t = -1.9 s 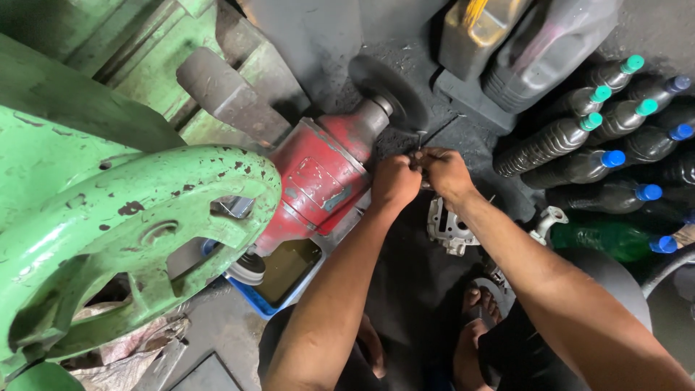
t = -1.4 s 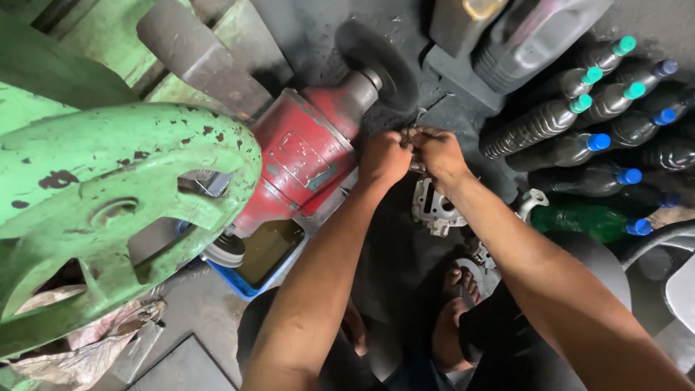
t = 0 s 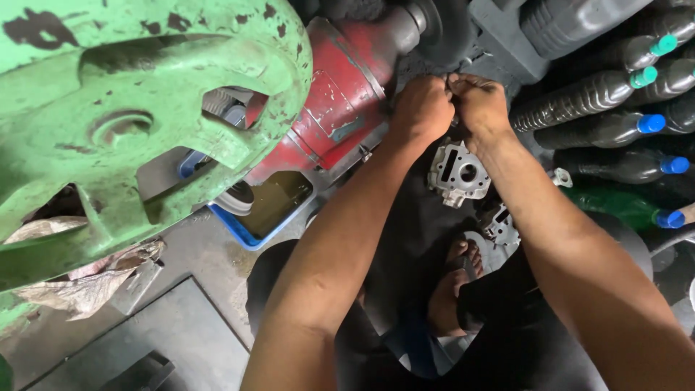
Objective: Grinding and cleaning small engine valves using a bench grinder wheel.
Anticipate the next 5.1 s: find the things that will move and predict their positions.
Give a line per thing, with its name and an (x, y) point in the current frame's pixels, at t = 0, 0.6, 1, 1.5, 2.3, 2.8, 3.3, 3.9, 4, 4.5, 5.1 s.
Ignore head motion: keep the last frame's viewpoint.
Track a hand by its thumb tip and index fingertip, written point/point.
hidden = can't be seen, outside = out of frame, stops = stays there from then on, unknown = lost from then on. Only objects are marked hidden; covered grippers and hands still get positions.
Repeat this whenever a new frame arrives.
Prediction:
small metal engine valve: (450, 78) (449, 81) (450, 79) (452, 78) (468, 72) (459, 72) (462, 70) (468, 74) (468, 74) stops

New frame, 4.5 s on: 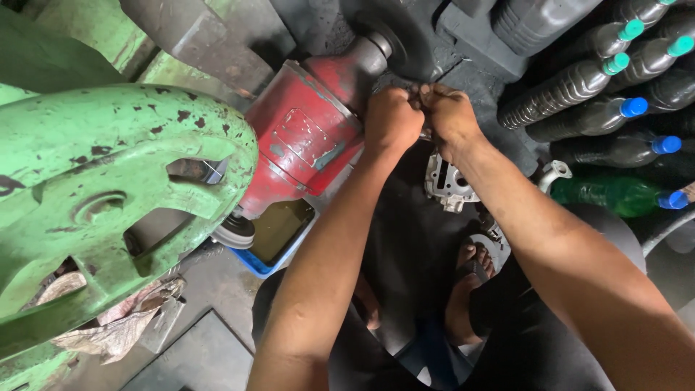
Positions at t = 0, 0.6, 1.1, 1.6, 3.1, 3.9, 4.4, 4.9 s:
left hand: (416, 102)/(410, 107) (419, 101)/(417, 100) (417, 96)/(415, 100) (414, 94)/(412, 94) (416, 93)/(416, 92) (416, 92)/(414, 88) (419, 91)/(416, 90) (417, 100)/(408, 101)
right hand: (423, 88)/(415, 92) (422, 81)/(415, 91) (422, 81)/(410, 89) (429, 84)/(416, 89) (423, 81)/(411, 91) (423, 82)/(410, 90) (432, 74)/(420, 90) (426, 80)/(415, 93)

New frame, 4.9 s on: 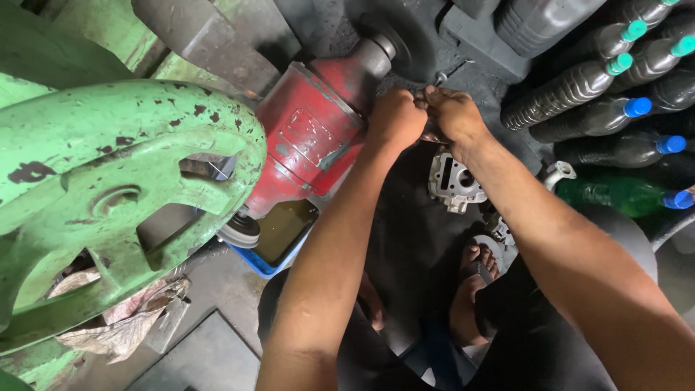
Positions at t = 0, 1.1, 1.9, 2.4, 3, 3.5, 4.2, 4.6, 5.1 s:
left hand: (420, 105)/(411, 106) (421, 101)/(415, 105) (422, 108)/(419, 109) (421, 106)/(417, 108) (423, 101)/(423, 99) (419, 109)/(412, 110) (421, 100)/(417, 102) (423, 98)/(420, 96) (419, 103)/(410, 109)

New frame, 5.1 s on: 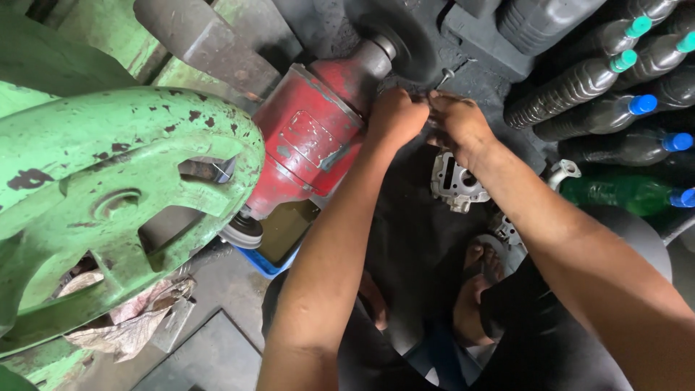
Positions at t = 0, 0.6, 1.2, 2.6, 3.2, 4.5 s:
left hand: (421, 102)/(412, 108) (417, 102)/(414, 104) (428, 97)/(427, 109) (423, 109)/(421, 106) (428, 94)/(427, 98) (420, 101)/(414, 103)

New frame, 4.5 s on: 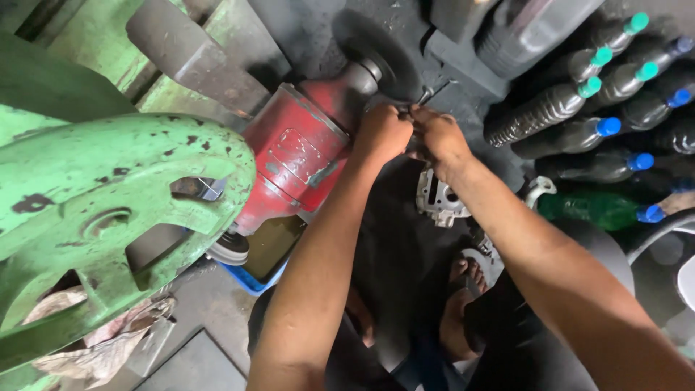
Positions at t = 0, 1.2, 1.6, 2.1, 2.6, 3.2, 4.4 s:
small metal engine valve: (421, 101) (439, 85) (426, 97) (425, 68) (431, 78) (436, 89) (416, 105)
left hand: (404, 118)/(398, 120) (429, 110)/(433, 112) (431, 100)/(443, 104) (430, 85)/(450, 82) (417, 81)/(421, 63) (412, 82)/(414, 90) (411, 119)/(402, 122)
right hand: (417, 105)/(404, 116) (439, 91)/(429, 83) (448, 76)/(431, 70) (421, 103)/(426, 104) (442, 80)/(442, 83) (434, 90)/(427, 95) (418, 107)/(415, 110)

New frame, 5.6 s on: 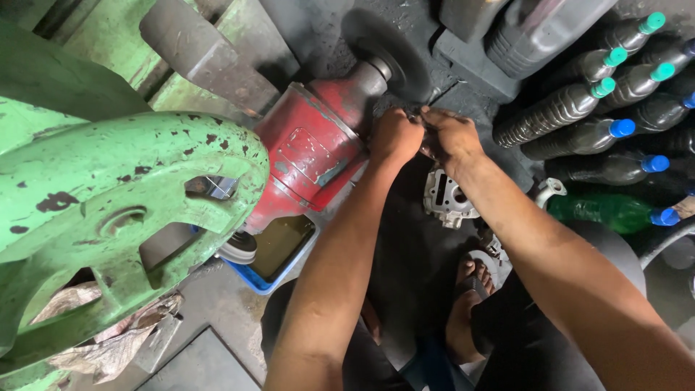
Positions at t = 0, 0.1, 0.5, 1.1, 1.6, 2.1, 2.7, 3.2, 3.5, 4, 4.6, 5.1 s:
left hand: (416, 120)/(411, 123) (416, 116)/(411, 123) (420, 119)/(411, 124) (423, 120)/(412, 121) (423, 123)/(428, 120) (425, 120)/(418, 126) (427, 119)/(421, 124) (425, 121)/(423, 122) (424, 124)/(423, 124) (423, 120)/(415, 126) (420, 134)/(419, 128) (414, 128)/(413, 116)

